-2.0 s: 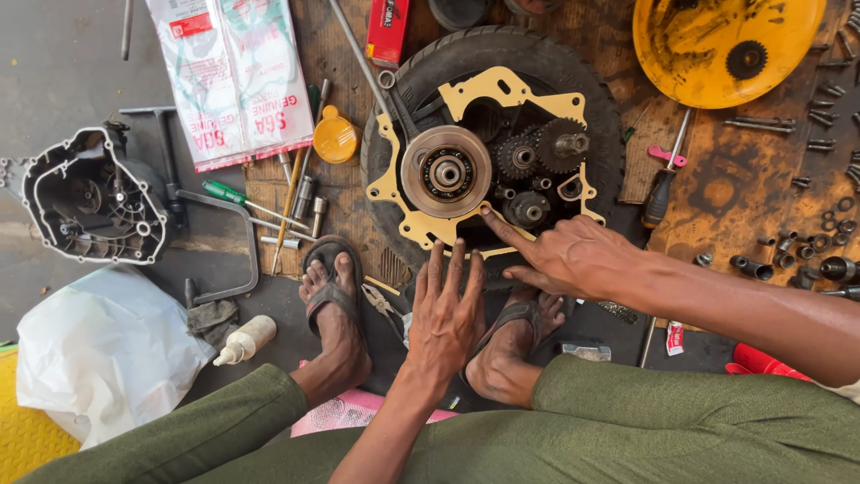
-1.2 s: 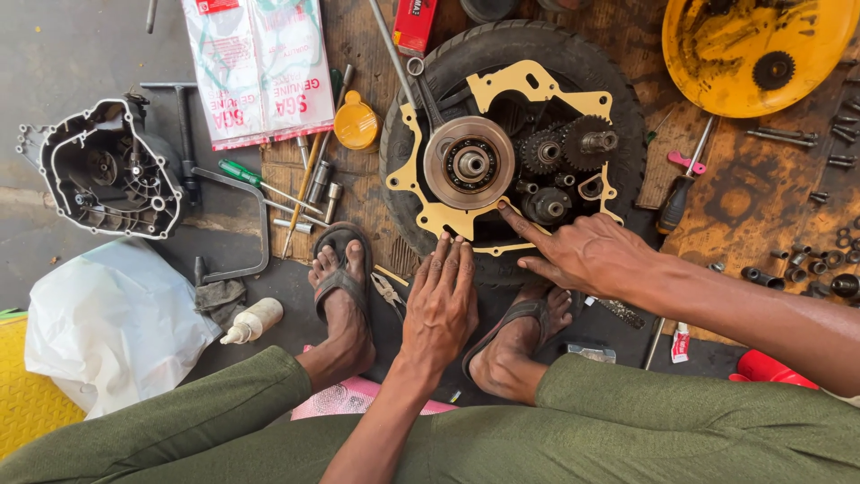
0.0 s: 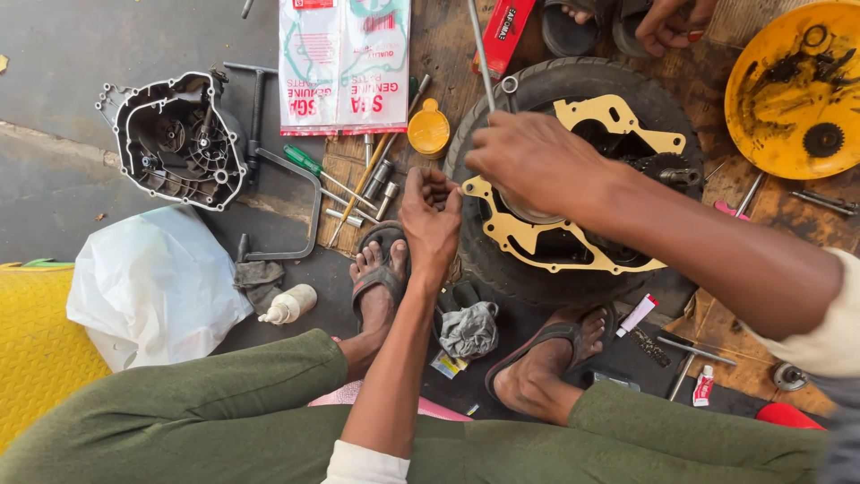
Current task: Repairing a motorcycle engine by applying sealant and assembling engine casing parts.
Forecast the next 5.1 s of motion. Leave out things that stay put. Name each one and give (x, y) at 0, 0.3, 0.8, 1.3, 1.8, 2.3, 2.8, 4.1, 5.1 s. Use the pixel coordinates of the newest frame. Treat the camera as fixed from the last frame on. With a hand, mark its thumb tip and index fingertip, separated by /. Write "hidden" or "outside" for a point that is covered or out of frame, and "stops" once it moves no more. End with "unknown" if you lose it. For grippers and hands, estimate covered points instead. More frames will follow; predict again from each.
grey cloth rag: (469, 329) (469, 329) (469, 329) (469, 329) (469, 329) (469, 329) (547, 342) (430, 401) (490, 380)
left hand: (459, 187)/(443, 179) (458, 183)/(443, 180) (459, 185)/(442, 174) (480, 190)/(444, 169) (493, 204)/(440, 173) (513, 289)/(498, 256) (538, 313)/(525, 319) (391, 324)/(451, 300) outside
right hand: (493, 181)/(489, 171) (477, 175)/(474, 169) (480, 182)/(476, 168) (491, 125)/(482, 108) (508, 72)/(511, 43) (815, 386)/(837, 351) (672, 390)/(656, 367) (370, 449)/(384, 430) (477, 358)/(472, 335)

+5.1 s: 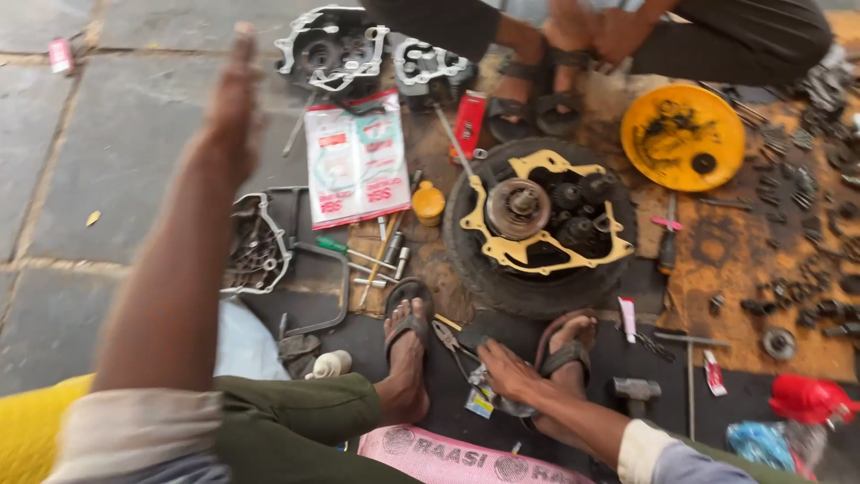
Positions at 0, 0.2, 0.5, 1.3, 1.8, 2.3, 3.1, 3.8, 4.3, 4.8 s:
grey cloth rag: (508, 397) (505, 397) (518, 366) (525, 372) (525, 365) (523, 366) (505, 379) stops
dark crankcase half with bearings and hose: (331, 51) (331, 51) (337, 40) (336, 20) (335, 10) (336, 21) (406, 92) (504, 257) (536, 254) (524, 258)
left hand: (238, 38)/(249, 41) (253, 13)/(241, 20) (285, 44)/(290, 59) (313, 59)/(307, 78) (317, 75)/(302, 90) (276, 45)/(236, 89) (347, 130)/(349, 113) (439, 398)/(425, 388) (450, 395)/(418, 343) (461, 374)/(432, 322)
right hand: (490, 374)/(481, 355) (489, 373)/(476, 363) (474, 372)/(480, 369) (490, 377)/(469, 351) (467, 387)/(471, 367) (469, 366)/(470, 358) (454, 208)/(439, 228) (603, 384)/(593, 386) (608, 431)/(605, 400) (620, 380)/(627, 367)

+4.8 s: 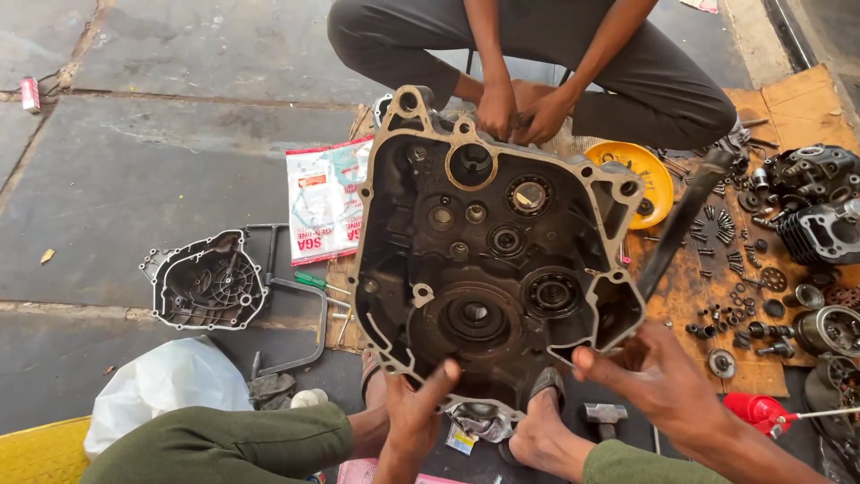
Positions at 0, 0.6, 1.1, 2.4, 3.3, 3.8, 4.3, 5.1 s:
dark crankcase half with bearings and hose: (494, 262) (472, 324) (482, 328) (462, 339) (430, 364) (437, 372) (437, 376) (419, 383)
left hand: (441, 373)/(412, 327) (358, 349)/(393, 293) (392, 405)/(399, 337) (421, 406)/(393, 357) (421, 425)/(382, 382) (421, 425)/(390, 395) (421, 428)/(394, 394) (398, 441)/(385, 396)
right hand: (583, 360)/(589, 353) (574, 371)/(590, 358) (582, 356)/(600, 344) (546, 333)/(553, 322) (474, 330)/(491, 330) (480, 337)/(494, 337) (444, 285)/(458, 291) (775, 330)/(774, 331)

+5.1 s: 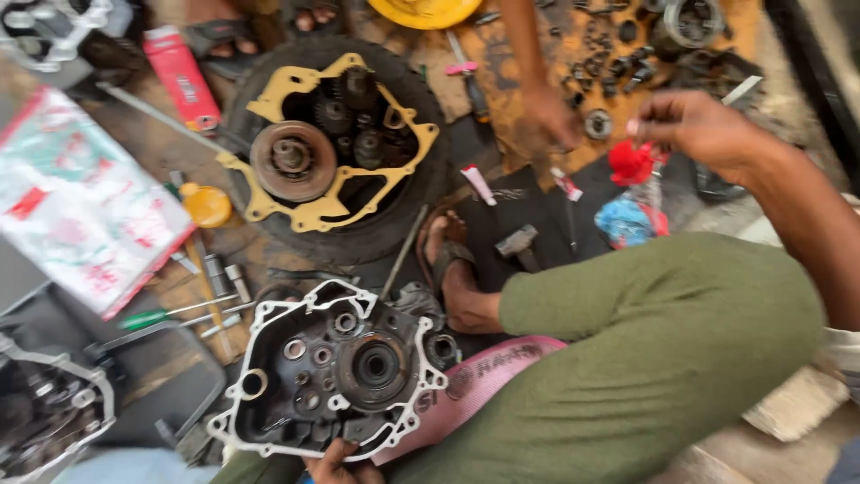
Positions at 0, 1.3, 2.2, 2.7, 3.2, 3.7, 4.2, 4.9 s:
dark crankcase half with bearings and hose: (339, 374) (332, 348) (318, 363) (318, 366) (316, 364) (322, 371) (324, 373) (321, 353)
left hand: (352, 445)/(313, 413) (345, 414)/(294, 399) (344, 431)/(283, 412) (331, 412)/(283, 410) (318, 407)/(283, 411) (325, 411)/(291, 414) (327, 417)/(292, 415) (335, 392)/(292, 399)
right hand: (633, 124)/(632, 124) (355, 162)/(354, 135) (319, 336)/(302, 331) (322, 333)/(305, 330) (324, 332)/(307, 330) (326, 341)/(311, 339) (327, 345)/(314, 340) (328, 323)/(310, 319)

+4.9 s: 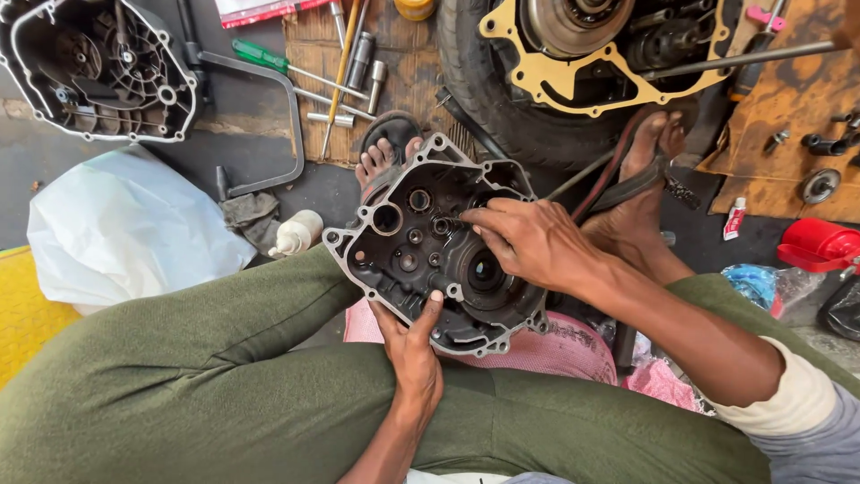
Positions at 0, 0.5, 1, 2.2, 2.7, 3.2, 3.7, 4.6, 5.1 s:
small thin metal pick: (454, 219) (449, 218) (452, 219) hidden hidden hidden (458, 203) (436, 226) (438, 229)
left hand: (438, 299)/(381, 267) (443, 294)/(377, 263) (440, 295)/(374, 271) (438, 297)/(372, 275) (440, 295)/(373, 268) (422, 292)/(369, 272) (422, 295)/(365, 275) (424, 293)/(369, 270) (428, 294)/(369, 269)
right hand: (484, 235)/(468, 216) (476, 262)/(459, 223) (463, 226)/(469, 219) (458, 229)/(462, 222) (466, 245)/(460, 205) (455, 233)/(459, 227) (465, 214)/(470, 206) (451, 243)/(453, 232) (459, 263)/(450, 231)

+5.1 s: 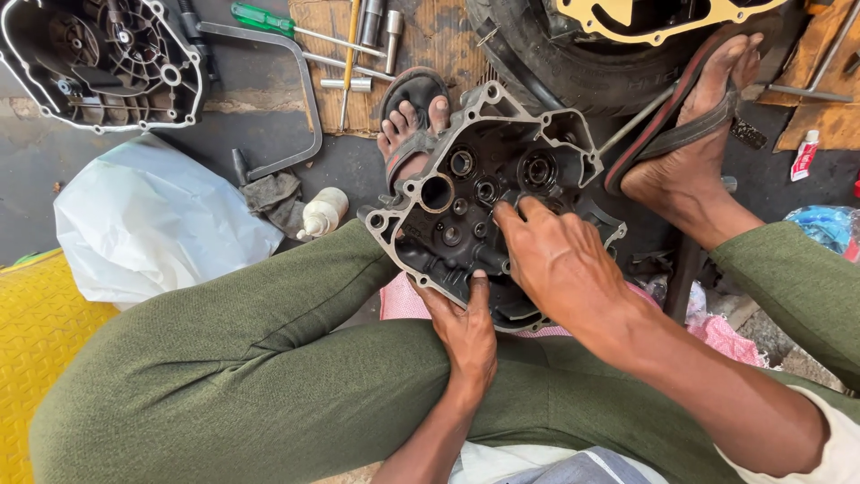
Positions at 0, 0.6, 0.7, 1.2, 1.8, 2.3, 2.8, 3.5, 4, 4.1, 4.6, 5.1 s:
right hand: (520, 241)/(507, 206) (509, 225)/(504, 195) (507, 209)/(505, 196) (526, 200)/(523, 191) (530, 223)/(523, 199) (526, 213)/(514, 195) (523, 212)/(505, 190) (525, 205)/(508, 191) (522, 216)/(508, 190) (523, 216)/(508, 193) (516, 205)/(505, 190) (520, 214)/(500, 195)

